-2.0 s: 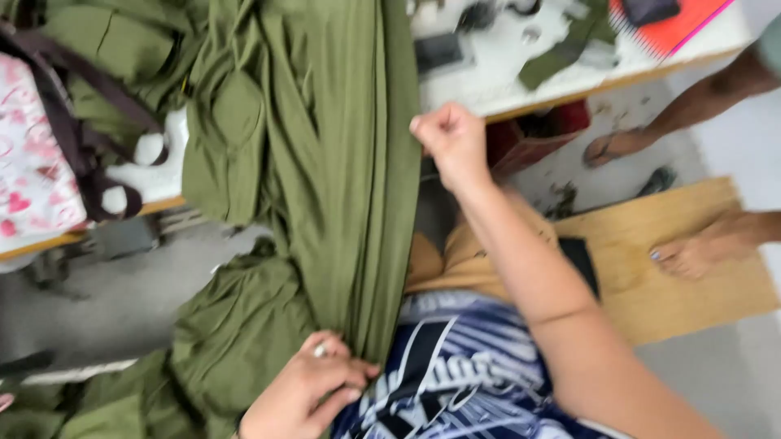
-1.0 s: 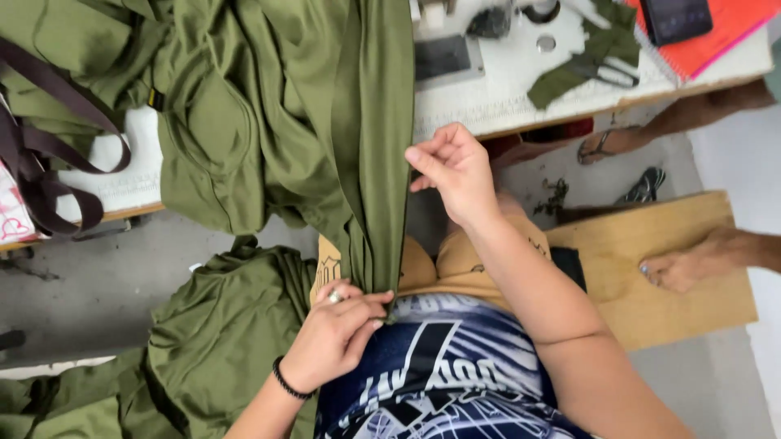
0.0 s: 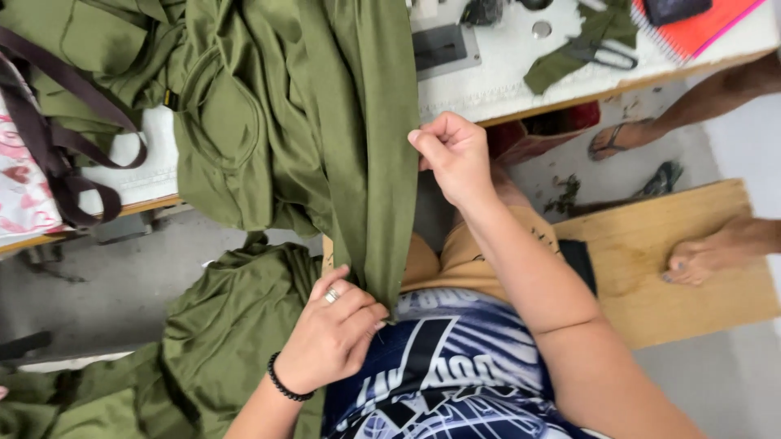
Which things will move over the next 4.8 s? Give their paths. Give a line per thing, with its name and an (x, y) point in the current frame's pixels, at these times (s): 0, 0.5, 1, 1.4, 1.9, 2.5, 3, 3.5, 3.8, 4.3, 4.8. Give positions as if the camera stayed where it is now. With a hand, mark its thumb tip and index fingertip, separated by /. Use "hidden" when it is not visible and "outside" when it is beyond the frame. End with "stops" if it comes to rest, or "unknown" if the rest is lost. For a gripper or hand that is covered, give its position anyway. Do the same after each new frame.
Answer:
olive green satin garment: (305, 122) (294, 107) (296, 109) (289, 97) (290, 75) (300, 70) (297, 74) (300, 75) (294, 71) (279, 66) (274, 61)
left hand: (374, 317)/(383, 316) (380, 265)/(390, 253) (384, 211)/(386, 206) (341, 168)/(347, 159) (374, 175)/(376, 169) (378, 171)/(382, 165) (383, 177)/(387, 168) (386, 175)/(390, 166) (389, 164)/(391, 153) (385, 95)/(376, 105) (379, 16)/(375, 27)
right hand: (413, 132)/(424, 146) (409, 63)/(437, 66) (405, 31)/(437, 36) (409, 80)/(388, 90) (394, 53)/(420, 44) (389, 45)/(415, 35) (393, 65)/(421, 48) (390, 24)/(424, 18) (392, 18)/(425, 16) (388, 15)/(425, 13) (409, 54)/(406, 57)

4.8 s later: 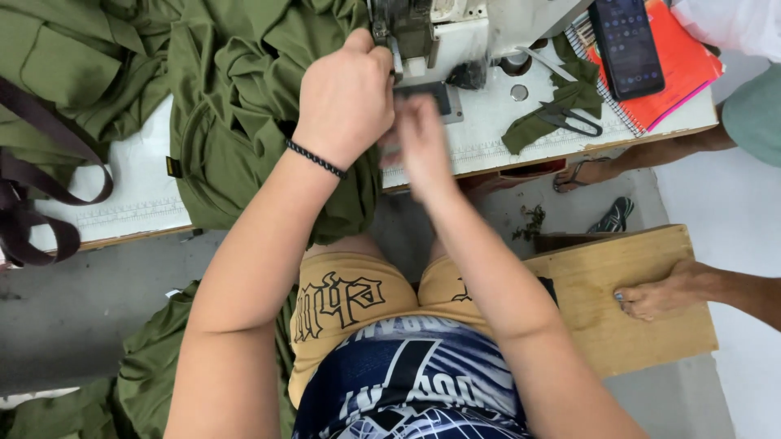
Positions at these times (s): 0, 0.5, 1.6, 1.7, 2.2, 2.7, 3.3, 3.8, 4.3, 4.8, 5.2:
olive green satin garment: (269, 110) (256, 109) (264, 100) (262, 103) (265, 96) (257, 104) (256, 102) (242, 101) (239, 99) (242, 102) (247, 101)
left hand: (376, 75)/(372, 84) (368, 99)/(360, 90) (372, 82)/(371, 71) (389, 88)/(371, 76) (375, 79)/(365, 68) (364, 64)/(362, 67) (368, 56)/(373, 55) (364, 50)/(368, 56) (368, 52)/(371, 58) (367, 51)/(366, 61) (370, 43)/(365, 56)
right hand: (403, 109)/(399, 111) (342, 146)/(351, 159) (372, 110)/(405, 104) (375, 101)/(402, 99) (384, 103)/(410, 90) (383, 106)/(409, 90) (373, 119)/(417, 75) (383, 113)/(420, 65) (381, 113)/(420, 66) (379, 115)/(422, 63) (382, 109)/(425, 55)

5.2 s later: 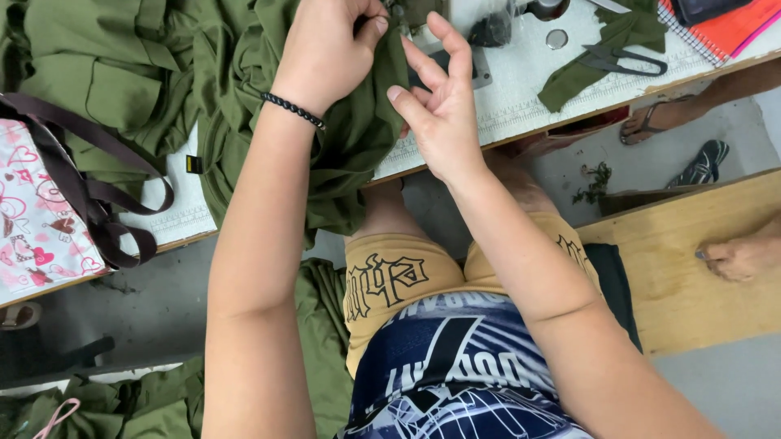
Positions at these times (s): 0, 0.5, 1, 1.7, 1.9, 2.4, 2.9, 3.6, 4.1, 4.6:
olive green satin garment: (262, 104) (280, 105) (267, 106) (275, 106) (274, 106) (273, 107) (281, 103) (278, 109) stops
left hand: (376, 20)/(372, 35) (380, 54)/(383, 42) (377, 69)/(391, 42) (393, 68)/(390, 39) (399, 84)/(390, 42) (385, 59)/(390, 36) (387, 49)/(390, 34) (377, 105)/(381, 116) (383, 130)/(374, 125) (378, 81)/(355, 45)
right hand: (394, 89)/(431, 22) (403, 96)/(425, 70) (398, 66)/(395, 70) (403, 101)/(413, 87) (412, 97)/(412, 80) (409, 83)/(404, 90) (408, 97)/(416, 92) (400, 46)/(427, 42) (406, 74)/(421, 65) (397, 67)/(434, 58)

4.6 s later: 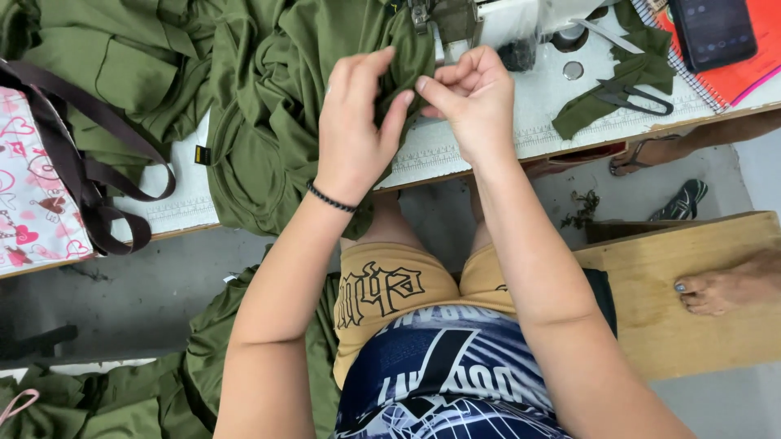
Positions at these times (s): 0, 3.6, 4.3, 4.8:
olive green satin garment: (303, 107) (301, 128) (191, 96) (253, 190)
left hand: (406, 91)/(389, 54) (163, 167)/(176, 149) unknown
right hand: (422, 79)/(459, 75) (429, 205)/(423, 205) (247, 114)/(258, 60) (423, 135)/(425, 123)

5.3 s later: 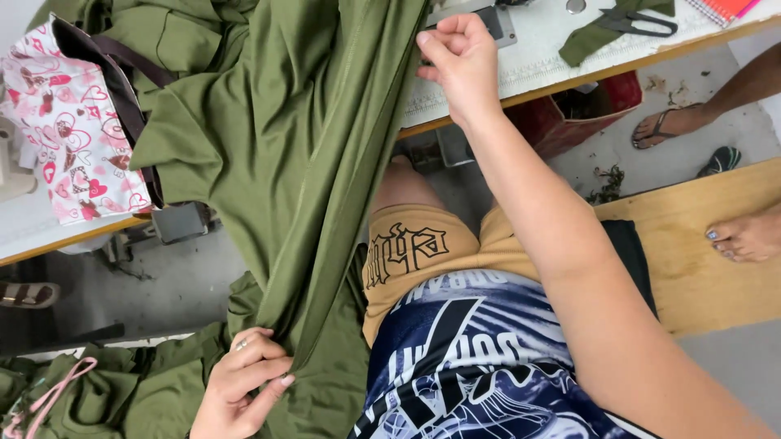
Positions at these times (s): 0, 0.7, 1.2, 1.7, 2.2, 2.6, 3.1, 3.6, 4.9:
olive green satin garment: (293, 146) (320, 135) (331, 131) (335, 140) (312, 143) (327, 167) (325, 165) (340, 158) (341, 104)
left hand: (290, 373)/(289, 375) (367, 357)/(371, 356) (396, 339)/(401, 332) (393, 358)/(396, 356) (418, 312)/(422, 301) (389, 329)/(387, 323) (431, 307)/(431, 297) (426, 319)/(427, 310) (410, 222)/(410, 217)
right hand: (423, 35)/(440, 32) (431, 27)/(449, 58) (430, 70)/(434, 85) (441, 68)/(457, 89) (430, 95)/(448, 111) (456, 100)/(451, 114) (451, 114)/(441, 106) (453, 117)/(474, 124) (459, 60)/(447, 67)

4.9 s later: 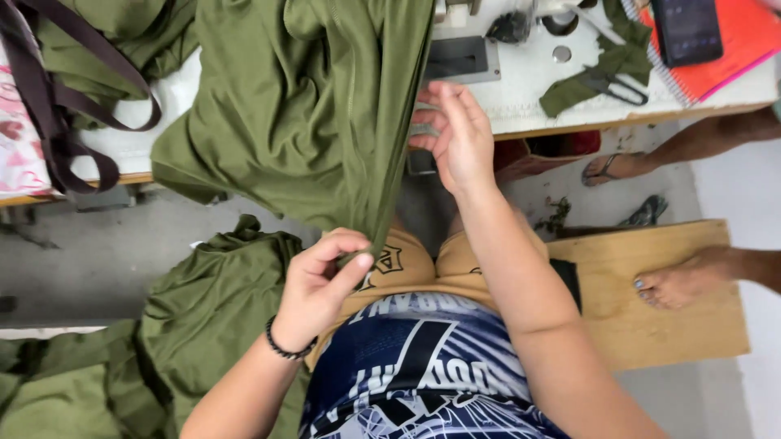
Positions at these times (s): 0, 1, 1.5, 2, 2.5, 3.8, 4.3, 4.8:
olive green satin garment: (305, 116) (320, 112) (325, 104) (315, 91) (312, 75) (320, 60) (320, 37) (323, 33)
left hand: (368, 260)/(368, 253) (388, 256)/(386, 240) (411, 248)/(409, 237) (416, 202)/(406, 205) (416, 139)/(405, 149) (412, 123)/(411, 130) (420, 64)/(421, 64) (412, 75)/(419, 90)
right hand: (444, 89)/(431, 92) (437, 109)/(460, 101) (431, 108)/(460, 106) (436, 52)/(463, 48) (437, 39)/(464, 44) (424, 74)/(451, 63) (427, 16)/(455, 7) (436, 13)/(460, 14)

